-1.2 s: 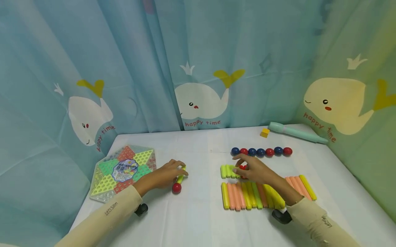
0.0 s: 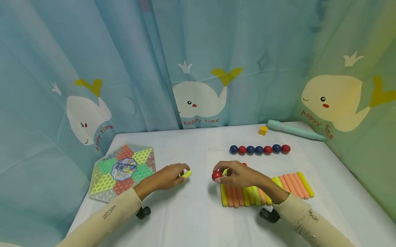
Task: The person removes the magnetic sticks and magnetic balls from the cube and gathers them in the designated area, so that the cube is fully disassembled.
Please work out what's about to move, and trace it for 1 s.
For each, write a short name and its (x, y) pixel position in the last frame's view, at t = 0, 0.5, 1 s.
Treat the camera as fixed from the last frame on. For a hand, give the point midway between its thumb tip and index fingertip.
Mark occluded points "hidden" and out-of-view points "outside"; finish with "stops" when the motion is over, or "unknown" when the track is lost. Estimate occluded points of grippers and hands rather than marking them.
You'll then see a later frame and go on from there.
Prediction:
long lime-green magnetic stick: (183, 176) (208, 188) (219, 195)
red magnetic ball: (217, 176) (259, 163) (282, 153)
left hand: (197, 176) (218, 180) (223, 183)
right hand: (222, 178) (264, 166) (287, 154)

